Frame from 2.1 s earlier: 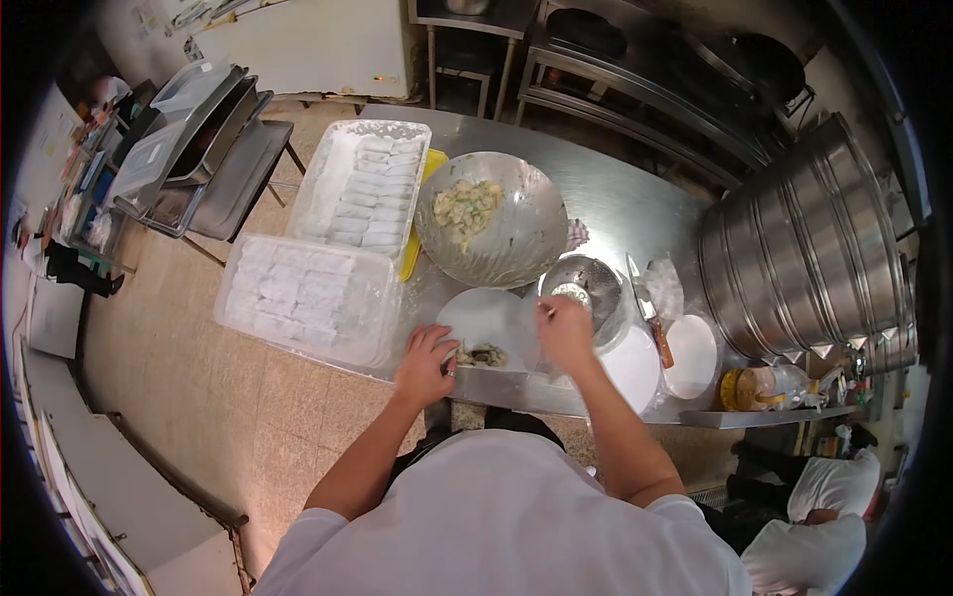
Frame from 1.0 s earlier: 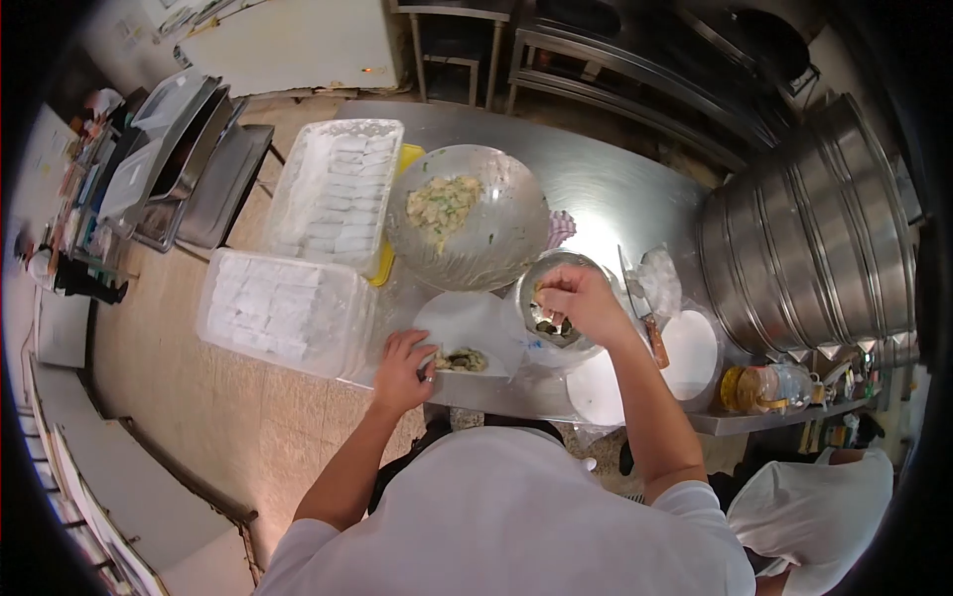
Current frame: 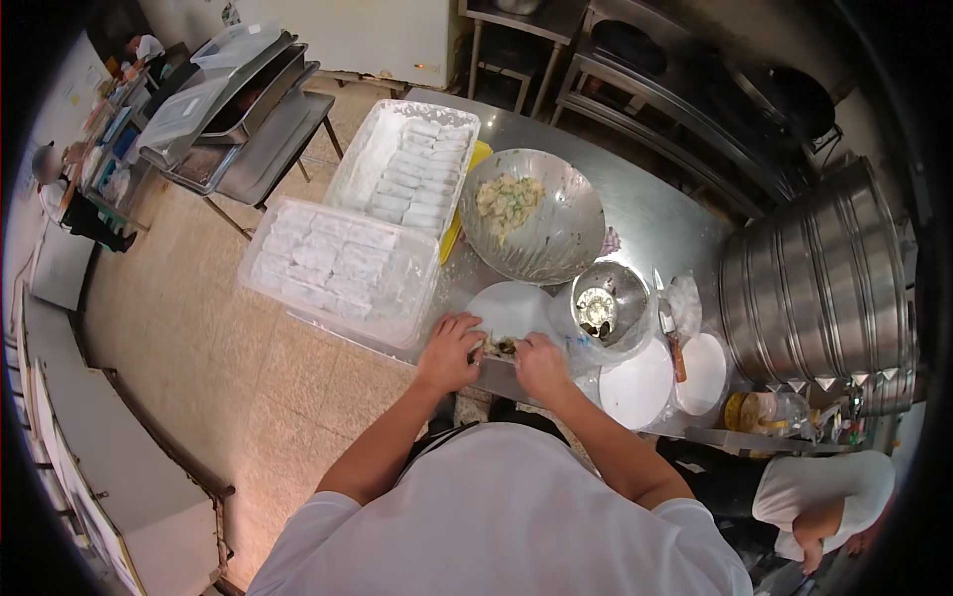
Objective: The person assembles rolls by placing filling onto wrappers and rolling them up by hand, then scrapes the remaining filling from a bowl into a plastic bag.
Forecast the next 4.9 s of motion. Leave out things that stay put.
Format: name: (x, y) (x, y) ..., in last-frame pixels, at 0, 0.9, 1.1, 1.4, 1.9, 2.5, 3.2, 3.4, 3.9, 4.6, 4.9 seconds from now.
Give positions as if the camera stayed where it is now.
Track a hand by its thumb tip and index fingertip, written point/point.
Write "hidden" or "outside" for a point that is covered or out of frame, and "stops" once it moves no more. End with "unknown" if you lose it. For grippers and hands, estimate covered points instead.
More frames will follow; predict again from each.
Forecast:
round white wrapper: (509, 319) (510, 324) (514, 324) (512, 324) (501, 324) (513, 322) (508, 324) (504, 324) (503, 333) (511, 356) (511, 352)
left hand: (476, 353)/(482, 336) (476, 342)/(474, 320) (475, 334)/(469, 321) (474, 338)/(464, 336) (473, 366)/(464, 367) (499, 371)/(503, 358) (498, 372)/(500, 339) (496, 372)/(494, 335) (489, 389)/(500, 344) (500, 385)/(504, 375) (501, 364)/(501, 361)
right hand: (517, 358)/(520, 352) (543, 357)/(545, 354) (556, 358)/(563, 359) (549, 347)/(552, 347) (536, 364)/(540, 365) (518, 364)/(521, 358) (515, 360)/(516, 354) (512, 365)/(511, 358) (515, 374)/(516, 340) (519, 387)/(520, 372) (515, 384)/(516, 369)

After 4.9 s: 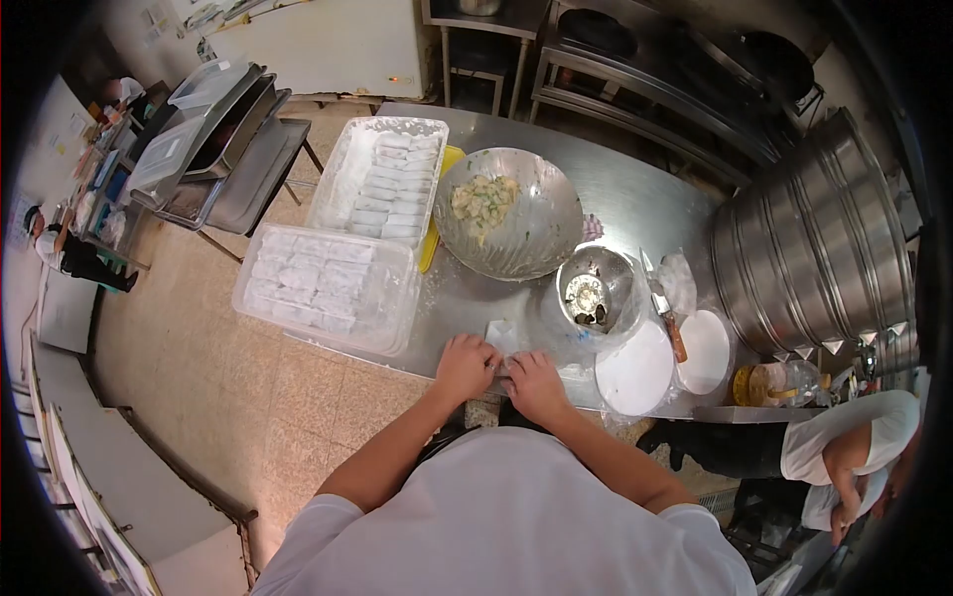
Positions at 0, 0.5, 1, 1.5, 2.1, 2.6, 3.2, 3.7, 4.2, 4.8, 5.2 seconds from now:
round white wrapper: (503, 350) (501, 342) (501, 341) (504, 342) (504, 344) (505, 344) (502, 353) (504, 358) (495, 355) (498, 336) (497, 329)
left hand: (492, 362)/(492, 360) (492, 358)/(494, 347) (499, 359)/(503, 337) (497, 359)/(501, 336) (497, 362)/(500, 341) (496, 362)/(499, 341) (489, 373)/(498, 352) (491, 370)/(497, 352) (489, 363)/(498, 346) (489, 333)/(489, 314) (463, 333)/(455, 315)
right hand: (508, 381)/(507, 366) (511, 364)/(511, 352) (514, 332)/(515, 305) (481, 256)/(471, 258) (493, 241)/(473, 231) (504, 256)/(490, 253) (535, 340)/(506, 325) (542, 357)/(526, 334) (507, 370)/(504, 350) (501, 353)/(507, 323) (501, 342)/(500, 313)

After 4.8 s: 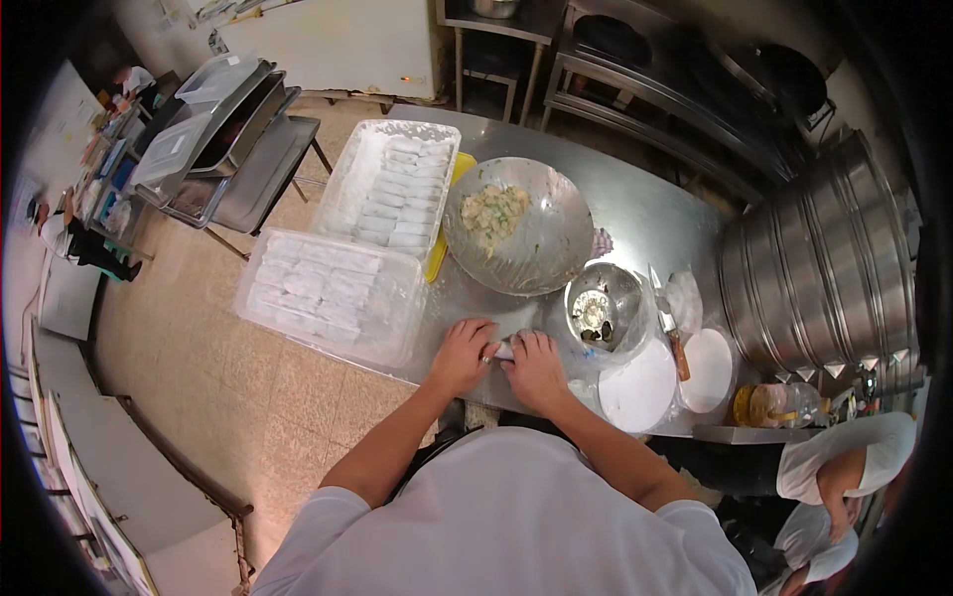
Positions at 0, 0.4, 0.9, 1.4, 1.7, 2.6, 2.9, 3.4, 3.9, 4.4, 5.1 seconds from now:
round white wrapper: (503, 350) (502, 343) (384, 197) (353, 211) hidden hidden hidden hidden hidden hidden hidden
round white wrapper: hidden hidden hidden hidden hidden (637, 377) (637, 377) (650, 377) (562, 369) (508, 350) (510, 348)
small steel bowl: (605, 304) (605, 304) (605, 304) (605, 304) (605, 304) (605, 304) (608, 307) (628, 282) stops
left hand: (495, 347)/(495, 328) (468, 346)/(461, 328) (470, 349)/(462, 330) (471, 349)/(463, 331) (475, 355)/(470, 337) (486, 359)/(483, 343) (574, 370)/(569, 337) (596, 405)/(611, 379) (519, 385)/(530, 377) (479, 397)/(481, 386) (481, 382)/(489, 375)
right hand: (506, 367)/(513, 338) (505, 356)/(506, 326) (377, 210)/(376, 196) (364, 204)/(362, 194) (483, 350)/(480, 343) (642, 405)/(641, 399) (612, 416)/(618, 405) (627, 407)/(630, 402) (571, 417)/(576, 405) (530, 402)/(533, 393) (537, 408)/(549, 381)

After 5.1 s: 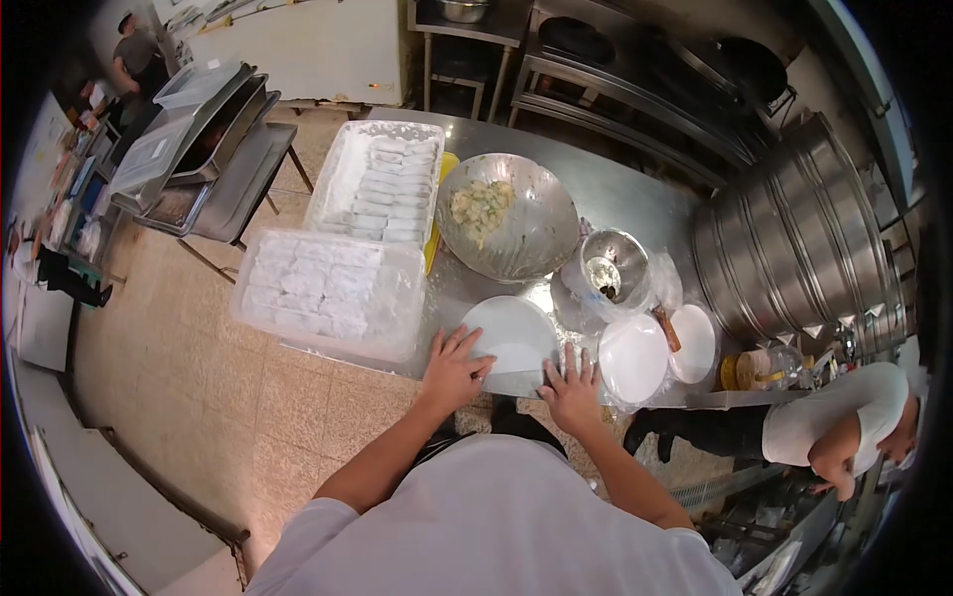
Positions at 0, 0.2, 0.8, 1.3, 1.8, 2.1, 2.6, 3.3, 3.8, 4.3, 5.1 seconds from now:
lump of pale filling: hidden hidden hidden hidden hidden hidden (481, 245) (508, 273) (503, 360) stops
right hand: (540, 391)/(549, 363) (549, 343)/(554, 318) (497, 247)/(494, 244) (503, 231)/(505, 229) (494, 245)/(493, 243) (489, 250)/(490, 248) (491, 252)/(489, 243) (508, 264)/(498, 265) (510, 363)/(503, 356) (519, 359)/(519, 358) (529, 348)/(526, 345)

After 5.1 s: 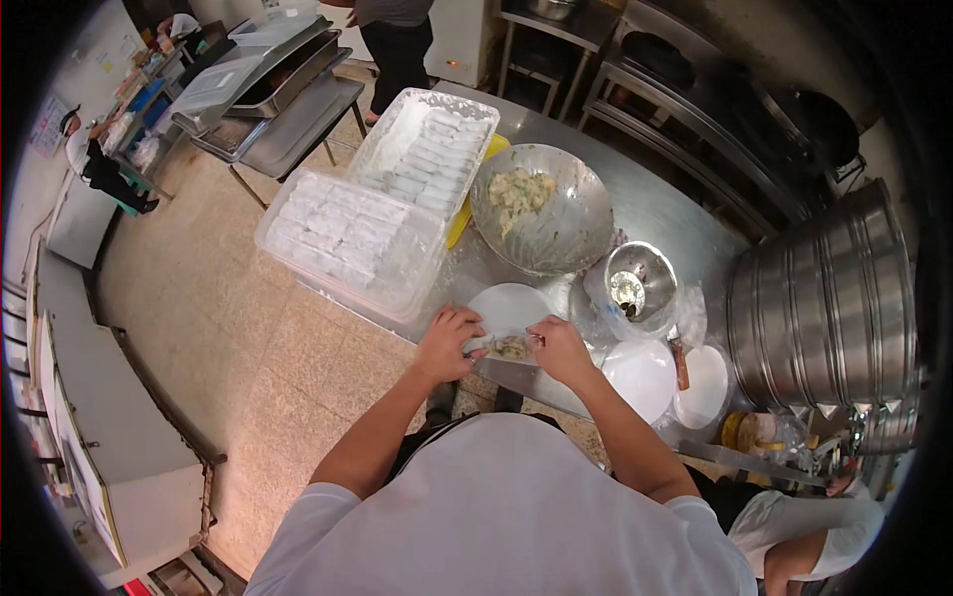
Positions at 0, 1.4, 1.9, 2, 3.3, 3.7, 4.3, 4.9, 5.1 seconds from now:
right hand: (530, 342)/(528, 339) (520, 339)/(517, 334) (504, 318)/(505, 317) (528, 263)/(526, 264) (547, 346)/(543, 338) (645, 306)/(646, 303) (623, 310)/(629, 305) stops

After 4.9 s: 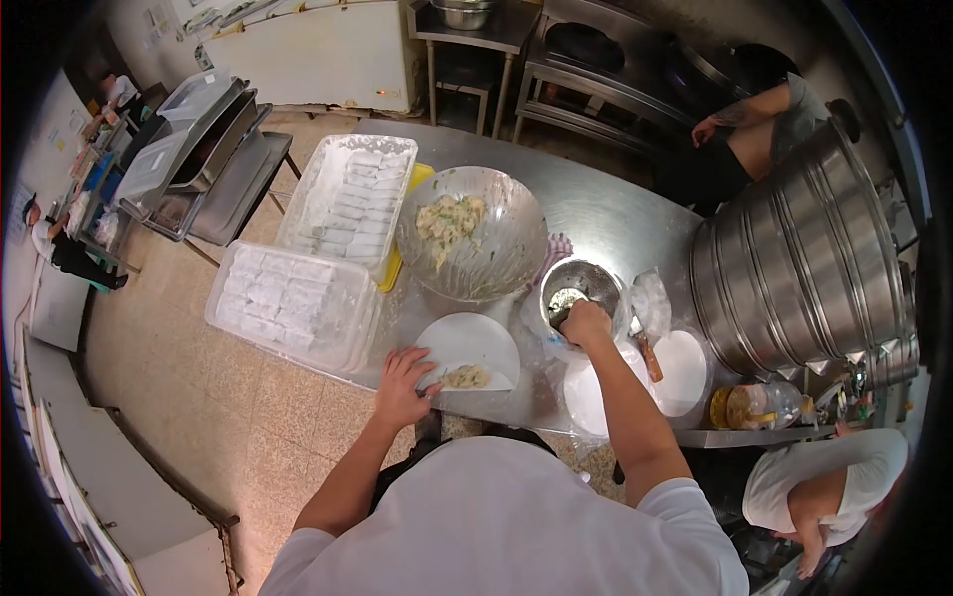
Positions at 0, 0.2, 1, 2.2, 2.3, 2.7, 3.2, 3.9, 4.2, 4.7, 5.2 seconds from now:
dark oyster piece: hidden hidden hidden hidden hidden (555, 316) (467, 372) stops
dark oyster piece: hidden hidden hidden hidden hidden hidden hidden hidden (554, 321) (512, 334) (475, 376)
right hand: (571, 322)/(578, 317) (570, 321)/(578, 312) (559, 323)/(564, 314) (561, 326)/(563, 314) (560, 325)/(560, 311) (560, 321)/(561, 314) (473, 374)/(473, 368) (573, 316)/(572, 312) (567, 318)/(567, 320) (518, 338)/(510, 332) (487, 376)/(484, 370)

